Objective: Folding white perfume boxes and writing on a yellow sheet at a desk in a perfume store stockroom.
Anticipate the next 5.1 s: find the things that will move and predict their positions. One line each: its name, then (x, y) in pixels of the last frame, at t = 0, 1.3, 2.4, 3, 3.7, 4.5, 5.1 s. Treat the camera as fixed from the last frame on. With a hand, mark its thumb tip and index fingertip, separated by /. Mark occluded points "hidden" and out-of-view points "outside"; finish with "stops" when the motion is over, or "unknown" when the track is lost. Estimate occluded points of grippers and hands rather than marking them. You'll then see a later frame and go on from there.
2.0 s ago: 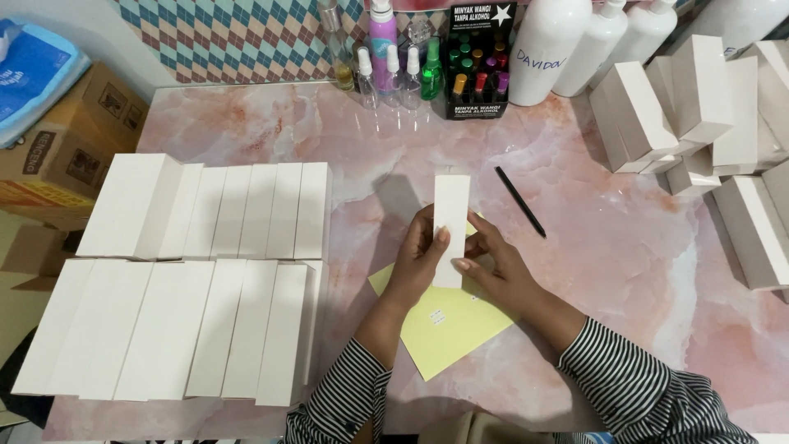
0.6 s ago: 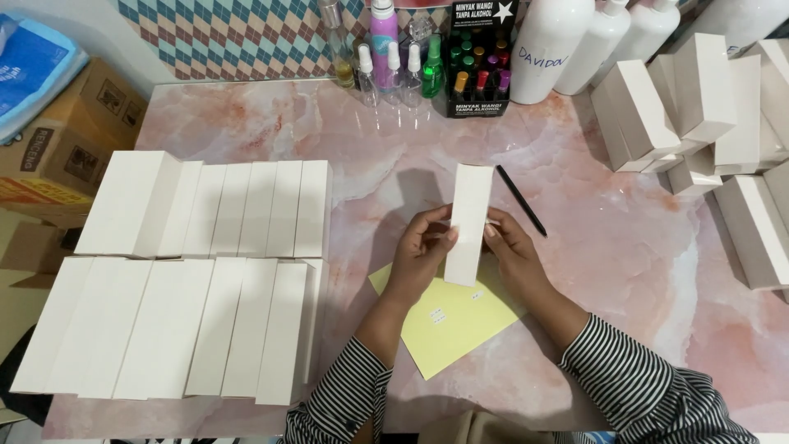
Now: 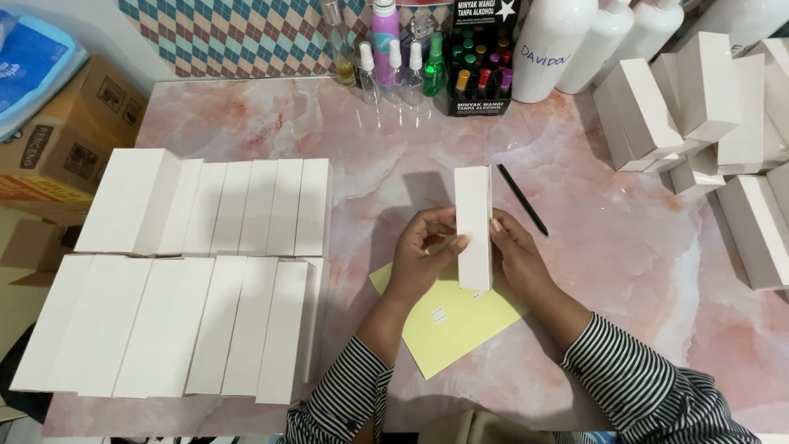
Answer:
white perfume box: (473, 228) (485, 224) (485, 210) (449, 202) (486, 244) (483, 244) (482, 224)
left hand: (470, 243)/(453, 212) (482, 268)/(471, 211) (476, 249)/(463, 212) (458, 228)/(459, 209) (474, 262)/(473, 223) (459, 258)/(465, 218) (485, 266)/(465, 213)
right hand: (500, 222)/(481, 212) (481, 264)/(507, 204) (479, 247)/(521, 188) (461, 264)/(462, 233) (493, 262)/(498, 214) (488, 266)/(505, 245) (492, 247)/(491, 218)

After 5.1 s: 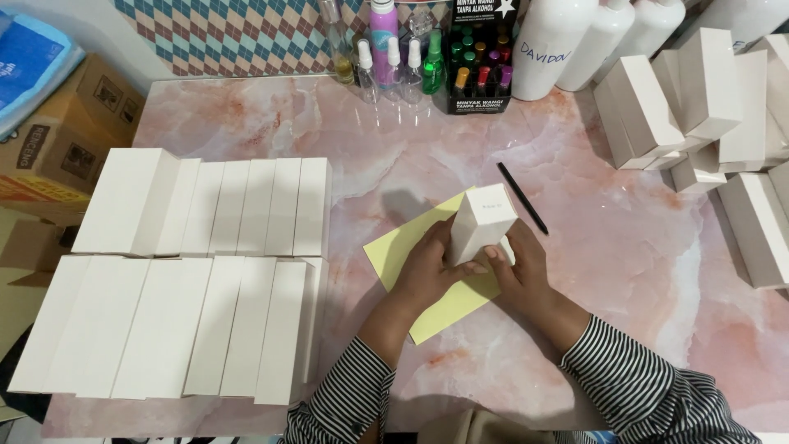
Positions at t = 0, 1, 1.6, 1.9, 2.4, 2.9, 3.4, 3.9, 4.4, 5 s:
white perfume box: (481, 223) (467, 216) (466, 214) (475, 211) (479, 210) (467, 219) (463, 220) (480, 244) (464, 233) (467, 228)
left hand: (485, 266)/(465, 212) (487, 244)/(477, 240) (478, 243)/(475, 223) (478, 260)/(461, 210) (480, 260)/(479, 223) (474, 248)/(461, 206) (474, 249)/(463, 222) (478, 252)/(479, 224) (471, 242)/(452, 199) (468, 241)/(460, 200)
right hand: (491, 246)/(490, 217) (487, 249)/(491, 205) (491, 240)/(490, 204) (485, 240)/(496, 200) (480, 245)/(513, 192) (480, 245)/(487, 200) (483, 246)/(491, 203) (498, 236)/(524, 195) (474, 248)/(490, 195) (469, 260)/(498, 193)

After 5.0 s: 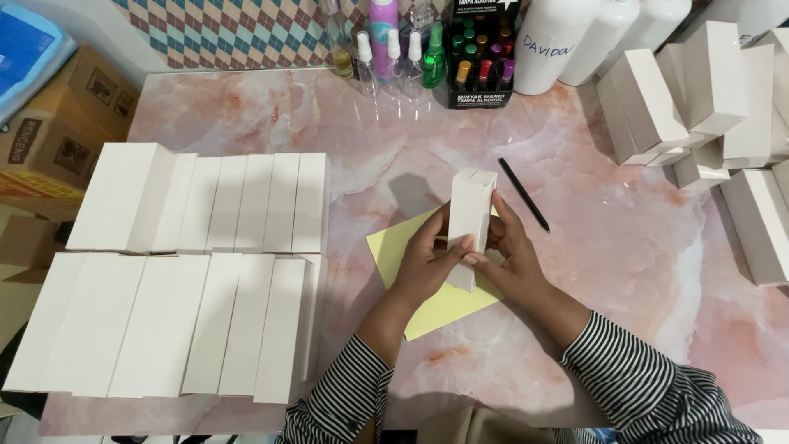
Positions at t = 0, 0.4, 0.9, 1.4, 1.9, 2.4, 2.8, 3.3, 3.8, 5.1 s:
white perfume box: (470, 224) (491, 222) (483, 221) (493, 227) (504, 227) (263, 159) (178, 119) (211, 134) (176, 139) (171, 192)
left hand: (472, 237)/(463, 196) (474, 239)/(466, 203) (475, 240)/(459, 197) (474, 249)/(467, 205) (467, 271)/(467, 238) (231, 243)/(165, 189) (162, 193)/(122, 133) (154, 196)/(128, 139) (149, 177)/(130, 152) (211, 245)/(195, 195)
right hand: (471, 256)/(501, 189) (508, 227)/(513, 183) (492, 228)/(499, 189) (493, 250)/(513, 211) (487, 269)/(517, 232) (236, 238)/(237, 173) (100, 158)/(134, 134) (165, 180)/(177, 134) (179, 161)/(198, 129) (207, 192)/(189, 177)

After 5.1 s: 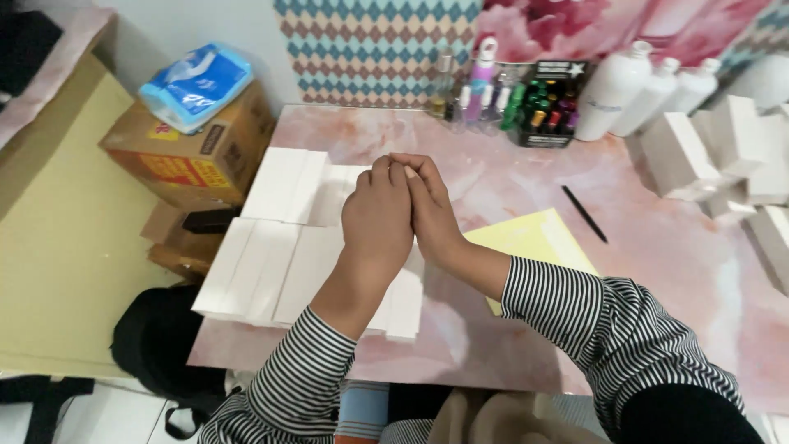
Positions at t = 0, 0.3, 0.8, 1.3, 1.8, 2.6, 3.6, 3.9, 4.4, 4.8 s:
white perfume box: outside outside outside outside outside outside (532, 214) (532, 212) (529, 208) (524, 207)
black pen: (584, 213) (584, 213) (584, 213) (584, 213) (584, 213) (584, 213) (583, 205) (580, 210) (636, 212) (606, 213)
left hand: (390, 211)/(393, 173) (545, 249)/(542, 216) (600, 309)/(598, 276) (708, 289)/(711, 243) outside outside (545, 201)/(515, 179) (545, 196)/(516, 177) (540, 194)/(509, 176) (533, 189)/(502, 175)
right hand: (412, 168)/(394, 159) (561, 229)/(546, 209) (617, 286)/(605, 263) (742, 255)/(721, 233) outside outside (599, 221)/(598, 214) (601, 215)/(598, 209) (620, 199)/(625, 203) (569, 203)/(588, 208)

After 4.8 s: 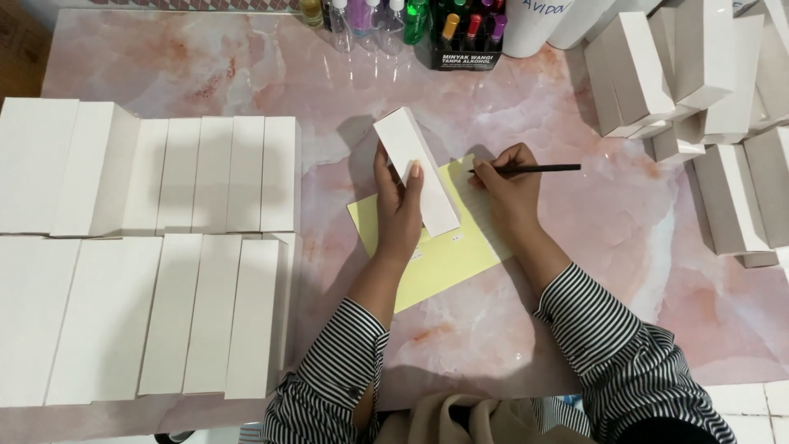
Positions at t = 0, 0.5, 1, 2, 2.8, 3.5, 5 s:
black pen: (525, 169) (506, 176) (503, 176) (503, 176) (506, 175) (507, 175) (489, 140)
right hand: (479, 160)/(502, 167) (459, 168)/(479, 176) (456, 168)/(476, 175) (459, 166)/(477, 174) (465, 163)/(481, 174) (467, 163)/(482, 173) (484, 157)/(490, 147)

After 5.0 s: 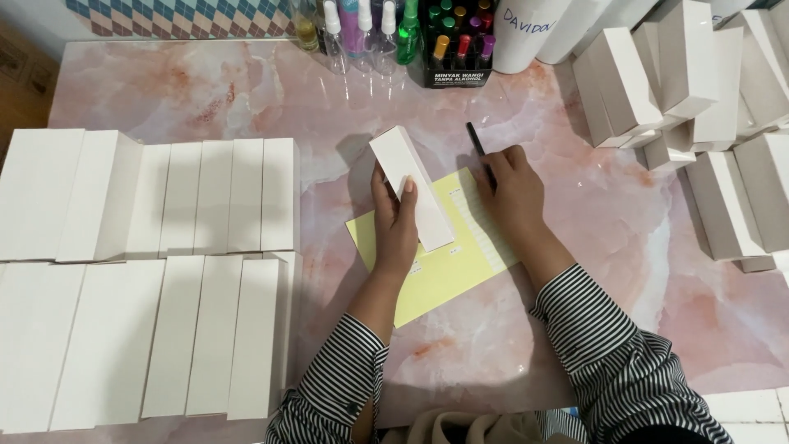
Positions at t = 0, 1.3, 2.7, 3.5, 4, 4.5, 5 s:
white perfume box: (413, 187) (415, 188) (444, 195) (440, 214) stops
black pen: (482, 157) (505, 148) stops
small white label sticker: hidden hidden (478, 187) (456, 217) stops
left hand: (409, 176)/(380, 151) (413, 177)/(382, 151) (433, 203)/(420, 177) (450, 202)/(428, 183) stops
right hand: (479, 172)/(484, 162) (472, 189)/(466, 187) (494, 192)/(499, 182) (469, 221)/(474, 214) (461, 228)/(466, 220) (460, 227)/(467, 220) (478, 221)/(471, 206)

